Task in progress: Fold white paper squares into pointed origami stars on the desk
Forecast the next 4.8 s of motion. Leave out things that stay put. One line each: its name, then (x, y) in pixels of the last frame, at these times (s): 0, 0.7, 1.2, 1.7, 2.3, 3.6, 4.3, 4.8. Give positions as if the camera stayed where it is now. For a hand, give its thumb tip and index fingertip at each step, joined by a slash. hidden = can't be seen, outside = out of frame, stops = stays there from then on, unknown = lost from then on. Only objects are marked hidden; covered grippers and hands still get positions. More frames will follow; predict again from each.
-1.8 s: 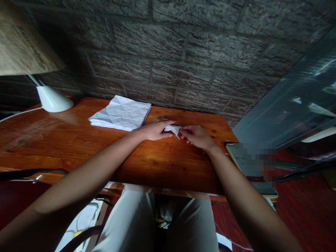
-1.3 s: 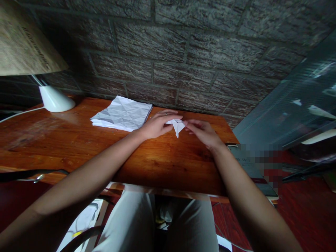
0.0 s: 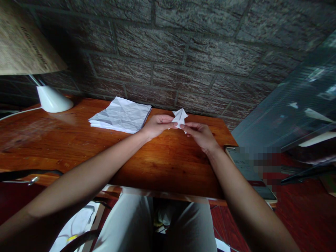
white folded origami star: (180, 118) (178, 121) (177, 121) (180, 125) (180, 125) (178, 129) (177, 130) (178, 132)
left hand: (180, 124)/(179, 123) (180, 122)/(178, 123) (179, 123)/(176, 127) (182, 124)/(177, 129) (183, 124)/(177, 127) (177, 131)/(176, 122) (180, 127)/(178, 125) (181, 125)/(179, 125)
right hand: (179, 126)/(179, 127) (177, 129)/(179, 132) (177, 129)/(177, 127) (181, 123)/(182, 130) (178, 125)/(179, 129) (177, 130)/(177, 133) (177, 130)/(178, 133) (176, 132)/(179, 135)

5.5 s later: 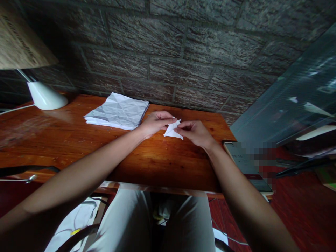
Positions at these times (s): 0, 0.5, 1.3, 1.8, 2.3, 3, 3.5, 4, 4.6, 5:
white folded origami star: (173, 129) (173, 130) (180, 126) (179, 123) (178, 122) (179, 122) (179, 128) (176, 130) (175, 126) (175, 126)
left hand: (179, 120)/(175, 121) (182, 120)/(177, 122) (180, 128)/(178, 126) (181, 122)/(178, 126) (179, 124)/(174, 127) (181, 122)/(176, 126) (183, 127)/(175, 129) (182, 128)/(175, 127) (182, 124)/(172, 124) (179, 126)/(172, 124)
right hand: (172, 130)/(174, 132) (174, 127)/(176, 116) (177, 124)/(179, 118) (179, 121)/(180, 116) (178, 125)/(183, 110) (178, 124)/(184, 114) (181, 121)/(181, 120) (177, 122)/(178, 124) (178, 123)/(179, 119) (178, 122)/(178, 119)

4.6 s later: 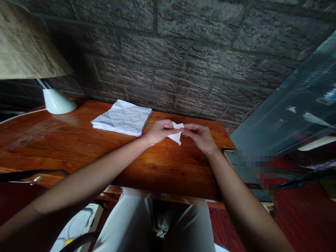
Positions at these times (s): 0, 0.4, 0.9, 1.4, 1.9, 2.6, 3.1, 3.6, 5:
white folded origami star: (176, 133) (176, 132) (176, 131) (174, 124) (175, 125) (177, 125) (177, 125) (178, 128) (178, 130)
left hand: (183, 131)/(173, 131) (181, 133)/(174, 130) (182, 130)/(174, 129) (178, 125)/(169, 125) (178, 131)/(174, 125) (179, 126)/(175, 127) (180, 123)/(172, 129) (181, 125)/(174, 131) (182, 127)/(175, 132)
right hand: (180, 130)/(180, 127) (179, 129)/(179, 127) (179, 128)/(180, 124) (176, 133)/(177, 132) (178, 133)/(178, 132) (178, 131)/(180, 134) (179, 128)/(178, 130) (180, 125)/(181, 134) (178, 129)/(180, 134)

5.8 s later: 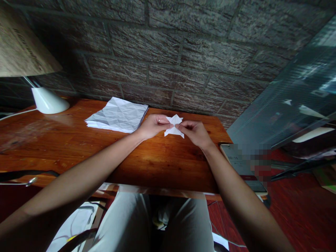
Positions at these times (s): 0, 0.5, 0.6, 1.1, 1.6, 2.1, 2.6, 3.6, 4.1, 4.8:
left hand: (175, 127)/(172, 126) (176, 129)/(173, 126) (176, 129)/(173, 126) (175, 127)/(174, 123) (176, 127)/(174, 123) (176, 126)/(173, 126) (175, 124)/(170, 128) (176, 121)/(174, 122) (173, 119)/(172, 120) (176, 123)/(174, 120)

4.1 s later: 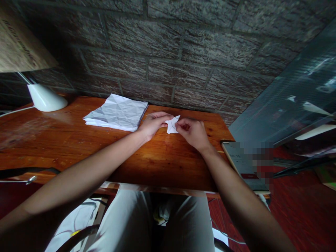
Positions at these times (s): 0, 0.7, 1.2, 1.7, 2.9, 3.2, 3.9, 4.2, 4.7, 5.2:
white folded origami star: (173, 125) (172, 124) (172, 123) (173, 122) (173, 118) stops
left hand: (174, 117)/(173, 117) (176, 120)/(174, 117) (175, 124)/(175, 117) (174, 126)/(176, 116) (175, 122)/(175, 114) (175, 122)/(174, 116) (174, 121)/(172, 116) (174, 121)/(172, 117) (176, 122)/(175, 119) (177, 122)/(174, 118)
right hand: (176, 125)/(175, 128) (175, 123)/(174, 126) (174, 121)/(174, 126) (175, 120)/(175, 125) (172, 124)/(172, 125) (172, 124)/(172, 125) (174, 120)/(175, 120) stops

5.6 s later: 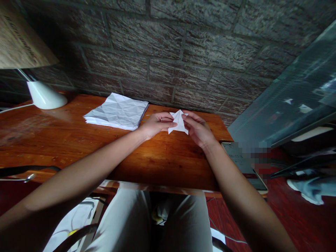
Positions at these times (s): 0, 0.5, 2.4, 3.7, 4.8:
white folded origami star: (178, 122) (178, 122) (215, 120) (216, 116) (217, 116)
left hand: (178, 125)/(176, 120) (178, 124)/(176, 121) (175, 135)/(179, 137) (176, 136)/(180, 138) (142, 112)/(137, 114)
right hand: (181, 116)/(181, 113) (176, 121)/(178, 120) (214, 121)/(219, 119) (212, 117)/(219, 115) (175, 123)/(172, 124)

